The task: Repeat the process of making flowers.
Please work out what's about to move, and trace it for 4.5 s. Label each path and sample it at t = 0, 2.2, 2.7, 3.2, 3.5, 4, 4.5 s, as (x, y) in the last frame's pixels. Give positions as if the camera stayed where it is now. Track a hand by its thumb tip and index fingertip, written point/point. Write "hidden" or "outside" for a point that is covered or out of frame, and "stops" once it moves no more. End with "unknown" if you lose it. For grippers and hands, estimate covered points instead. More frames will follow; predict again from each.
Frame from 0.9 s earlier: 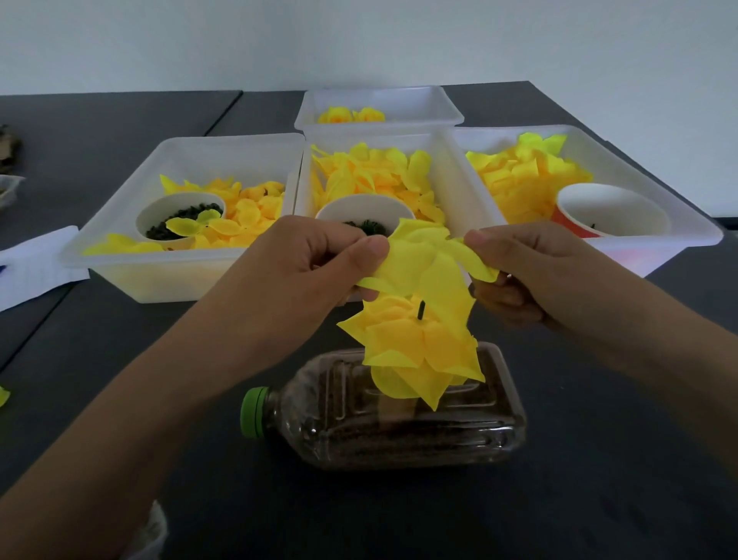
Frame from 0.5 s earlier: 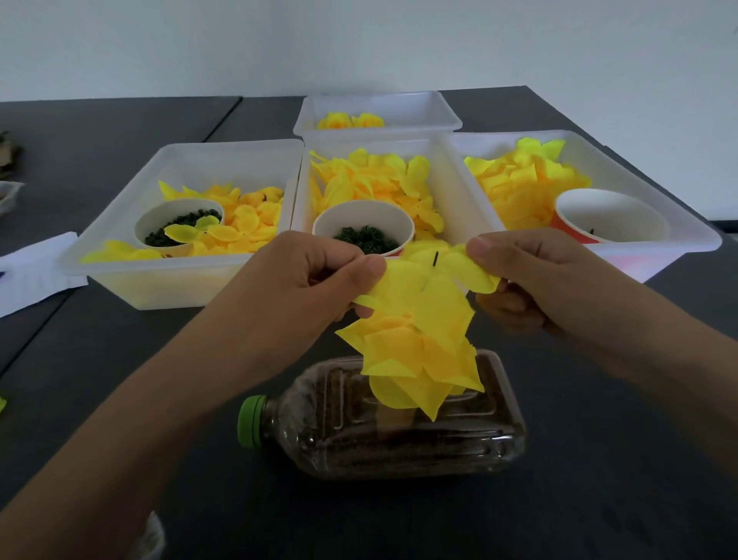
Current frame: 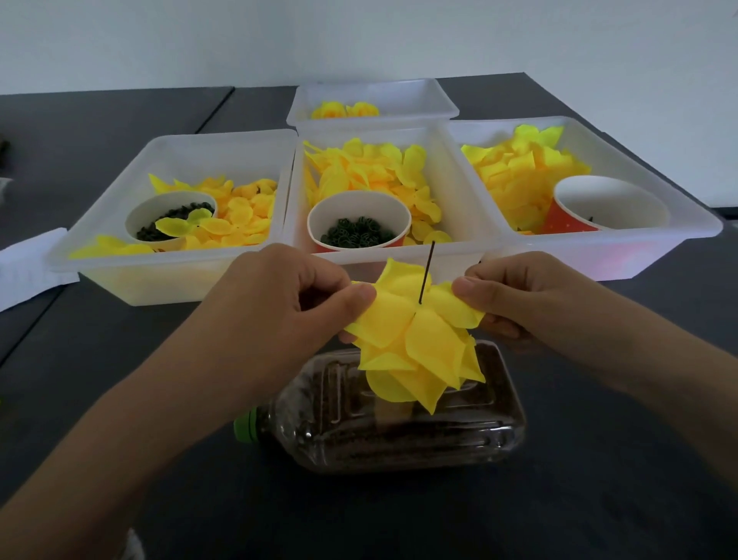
large yellow petal layer: (415, 314) hidden hidden (434, 325) stops
yellow fabric rose: (417, 369) hidden hidden (429, 352) stops
green star-shaped calyx: hidden (581, 200) (499, 149) (430, 250) (430, 247) (425, 292) (416, 306)
right hand: (456, 284)/(488, 325) (583, 199)/(592, 214) (511, 149)/(540, 181) (447, 242)/(465, 257) (445, 232)/(464, 249) (442, 283)/(463, 277) (403, 298)/(415, 300)

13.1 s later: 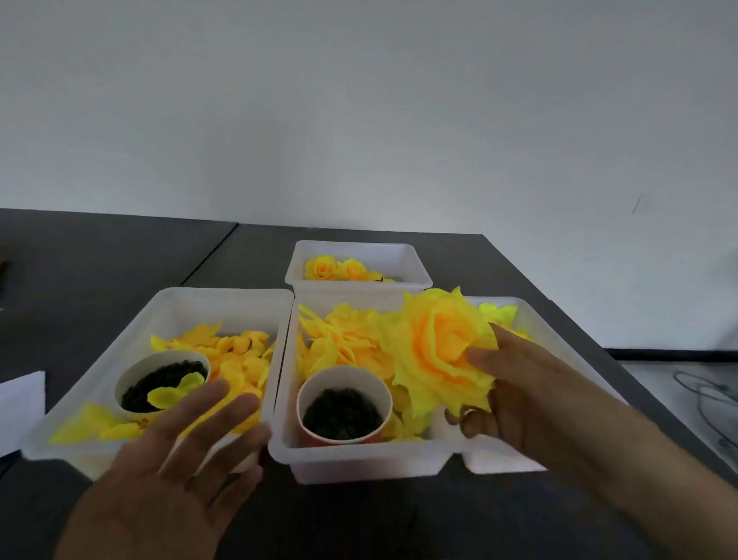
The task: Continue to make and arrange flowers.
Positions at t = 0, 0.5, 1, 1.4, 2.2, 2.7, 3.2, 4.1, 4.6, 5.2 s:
yellow fabric rose: (441, 350) (411, 297) (394, 267) stops
small dark green plastic flower core: hidden hidden hidden hidden hidden hidden hidden (409, 446) (415, 467) (418, 469)

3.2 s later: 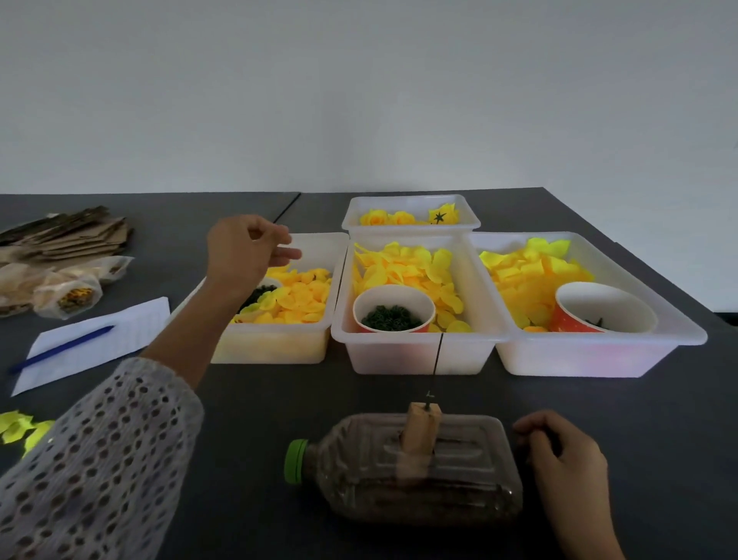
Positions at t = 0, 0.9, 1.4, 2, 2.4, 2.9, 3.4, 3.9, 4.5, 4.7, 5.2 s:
small dark green plastic flower core: hidden (442, 301) (448, 321) (452, 324) (441, 325) (427, 407) stops
small yellow petal layer: hidden hidden hidden hidden hidden hidden hidden hidden (329, 234) (402, 230) (454, 258)
left hand: (279, 227)/(286, 236) (448, 315)/(445, 315) (454, 331)/(451, 334) (459, 338)/(451, 340) (450, 341)/(441, 338) (389, 337)/(393, 335) (289, 308)/(304, 302) (313, 313)/(299, 309) (338, 236)/(344, 236) (401, 227)/(420, 216) (468, 274)/(464, 269)

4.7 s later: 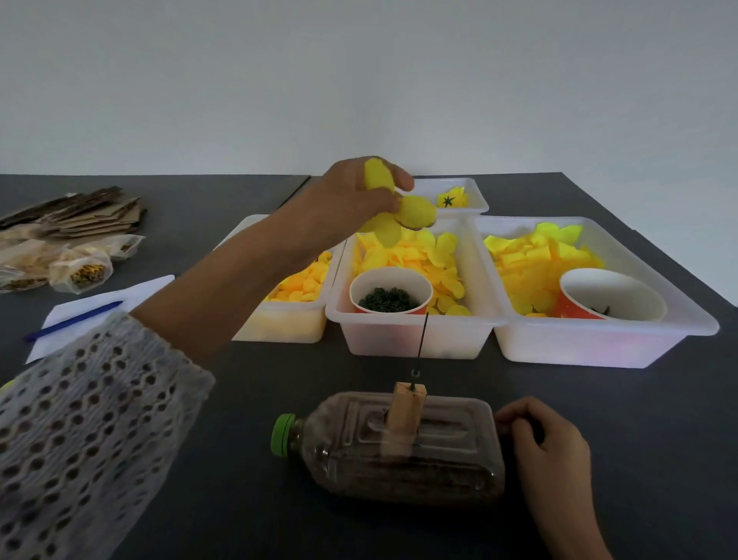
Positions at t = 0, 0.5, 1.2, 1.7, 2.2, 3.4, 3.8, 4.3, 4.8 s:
small yellow petal layer: (392, 206) (442, 233) (408, 300) (433, 271) (429, 314) (427, 318) (432, 320) (419, 313) (430, 320)
left hand: (392, 203)/(411, 192) (454, 250)/(450, 245) (456, 234)/(421, 293) (435, 268)/(448, 275) (437, 310)/(441, 292) (436, 306)/(447, 293) (445, 313)/(454, 286) (441, 309)/(448, 297) (450, 311)/(460, 291)

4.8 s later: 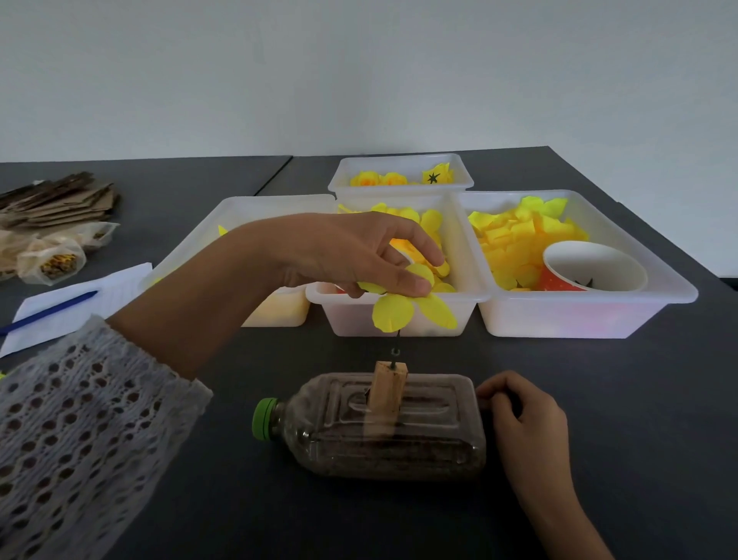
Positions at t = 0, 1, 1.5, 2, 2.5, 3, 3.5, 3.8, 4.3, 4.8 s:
small yellow petal layer: (407, 296) (404, 297) (401, 311) (405, 307) (402, 329) (395, 349) (397, 358) (399, 364) (393, 367) (399, 363)
left hand: (428, 286)/(439, 266) (418, 289)/(415, 281) (414, 299)/(435, 301) (413, 303)/(436, 292) (415, 320)/(437, 313) (399, 279)/(420, 277) (440, 369)/(435, 385) (417, 311)/(431, 350) (398, 302)/(434, 294) (440, 388)/(442, 378)

